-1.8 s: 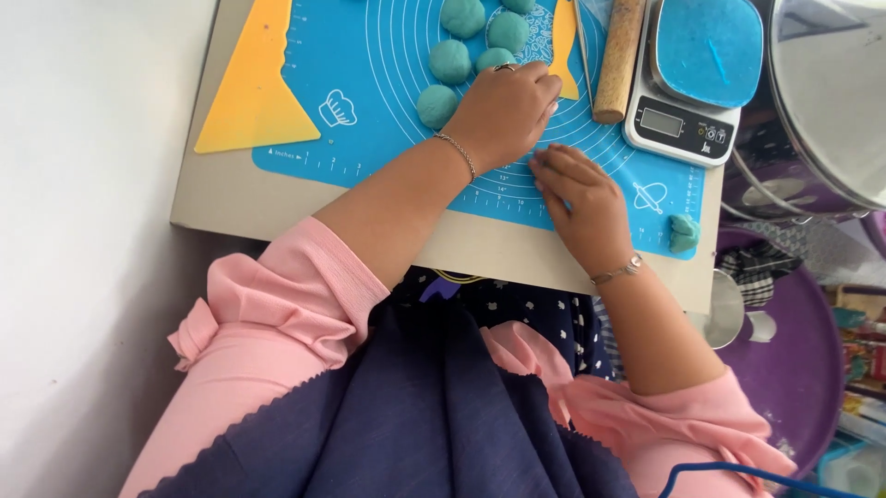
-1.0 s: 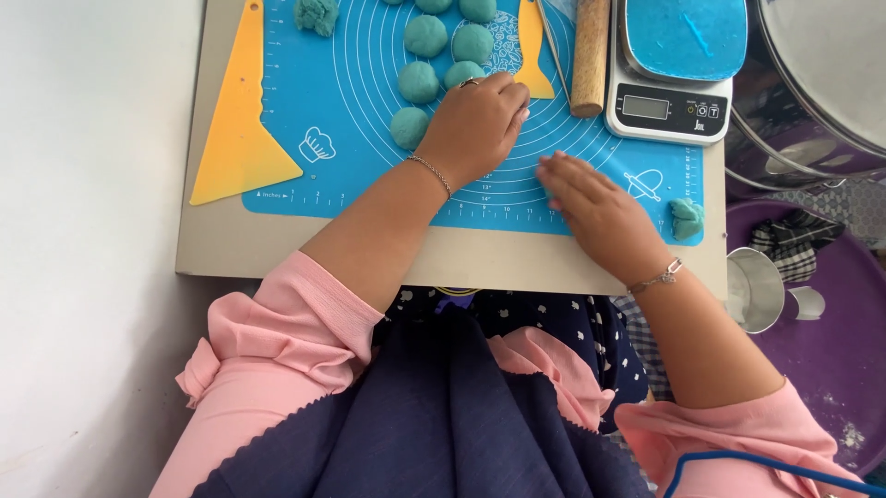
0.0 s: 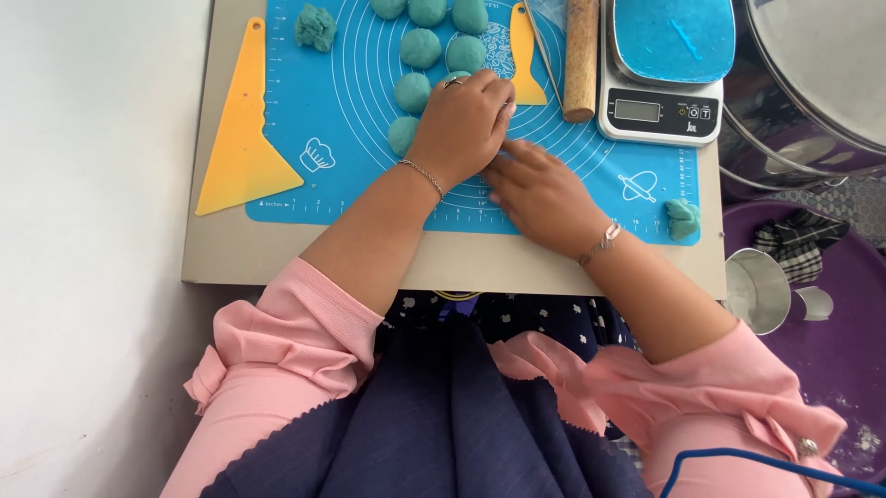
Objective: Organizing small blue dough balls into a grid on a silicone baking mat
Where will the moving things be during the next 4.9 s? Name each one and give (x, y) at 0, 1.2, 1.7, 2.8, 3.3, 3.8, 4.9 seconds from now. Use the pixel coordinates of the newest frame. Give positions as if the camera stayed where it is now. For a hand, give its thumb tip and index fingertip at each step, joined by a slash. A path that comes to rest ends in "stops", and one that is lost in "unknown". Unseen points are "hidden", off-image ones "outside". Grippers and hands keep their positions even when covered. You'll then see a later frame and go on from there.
right hand: (497, 195)/(480, 169) (567, 155)/(554, 146) (518, 203)/(508, 183) (510, 185)/(505, 153) (513, 193)/(502, 172) (521, 202)/(511, 172) (515, 191)/(508, 181)

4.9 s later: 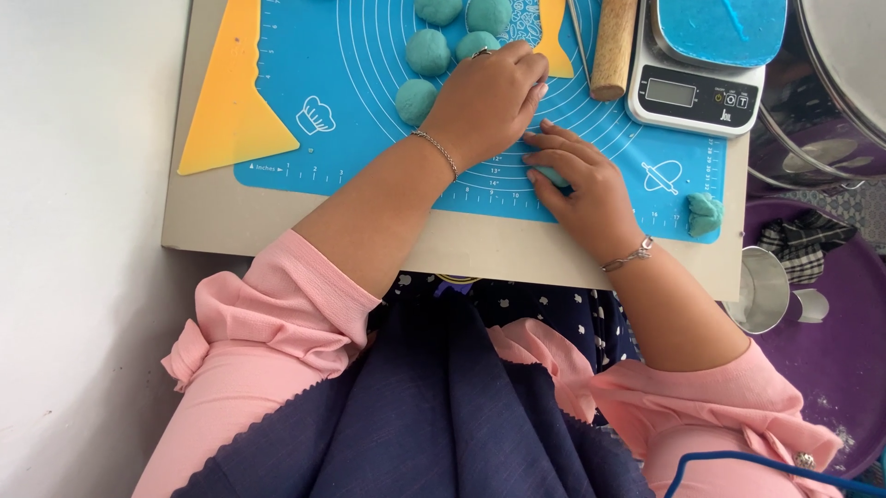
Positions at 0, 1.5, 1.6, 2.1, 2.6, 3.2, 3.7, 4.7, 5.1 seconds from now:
right hand: (531, 173)/(526, 161) (549, 185)/(540, 145) (542, 189)/(536, 147) (551, 181)/(542, 147) (557, 189)/(544, 137) (575, 177)/(537, 167) (553, 189)/(534, 160) (527, 180)/(525, 136) (551, 190)/(527, 130)

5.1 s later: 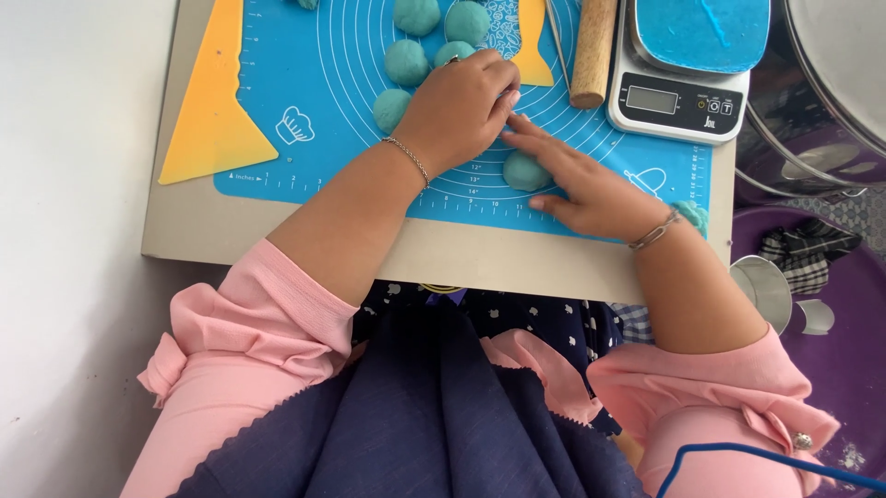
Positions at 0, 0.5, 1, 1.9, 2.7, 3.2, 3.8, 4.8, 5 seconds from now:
left hand: (516, 91)/(513, 95) (518, 92)/(517, 94) (518, 98)/(517, 94) (521, 183)/(495, 156) (504, 188)/(515, 138) (505, 170)/(504, 143) (508, 174)/(520, 135) (520, 145)/(513, 140) (518, 146)/(511, 141)
right hand: (529, 199)/(504, 139) (538, 189)/(509, 158) (532, 194)/(517, 140) (518, 191)/(574, 188) (531, 203)/(546, 148) (530, 186)/(545, 160) (539, 186)/(548, 162) (542, 159)/(545, 144) (539, 153)/(543, 140)

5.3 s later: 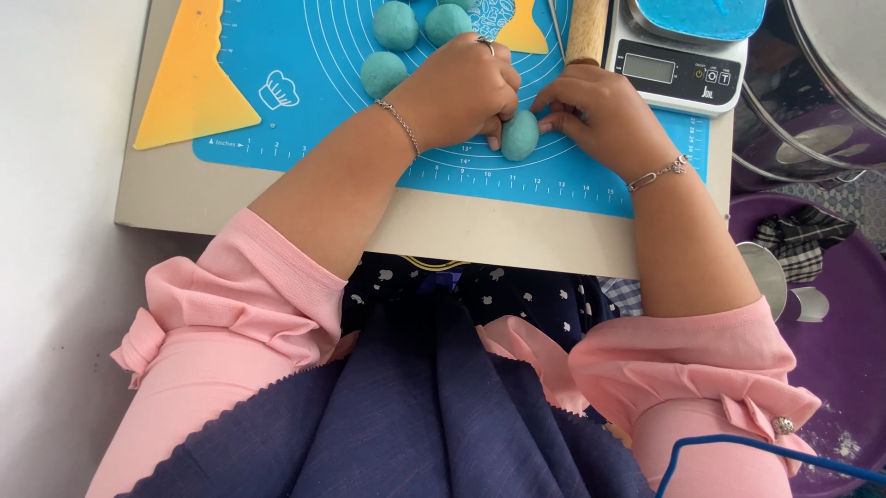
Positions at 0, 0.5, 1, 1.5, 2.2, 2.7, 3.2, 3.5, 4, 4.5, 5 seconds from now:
left hand: (509, 130)/(505, 116) (504, 164)/(510, 108) (508, 162)/(507, 115) (504, 161)/(495, 110) (505, 156)/(495, 114) (504, 142)/(497, 115) (507, 135)/(502, 113) (499, 142)/(496, 120) (523, 167)/(519, 115) (470, 107)/(502, 69) (469, 59)/(485, 63)
right hand: (542, 120)/(538, 113) (520, 163)/(528, 120) (530, 141)/(535, 123) (528, 155)/(537, 131) (524, 145)/(534, 135) (535, 123)/(539, 131) (536, 114)/(541, 126) (548, 123)/(539, 124) (524, 177)/(528, 125) (492, 147)/(501, 86) (498, 129)/(499, 102)

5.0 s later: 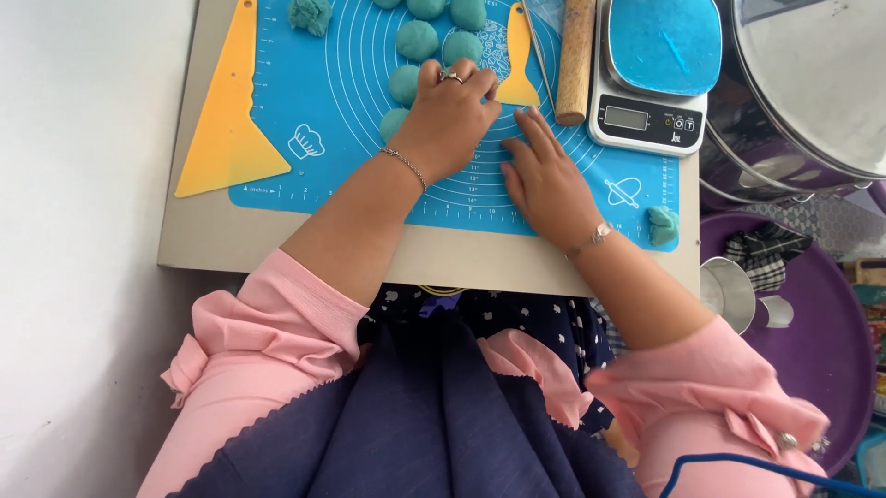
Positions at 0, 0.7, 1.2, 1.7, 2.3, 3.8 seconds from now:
right hand: (500, 172)/(500, 148) (497, 172)/(490, 141) (523, 190)/(525, 150) (514, 217)/(498, 184) (502, 217)/(479, 193) (519, 187)/(504, 164)

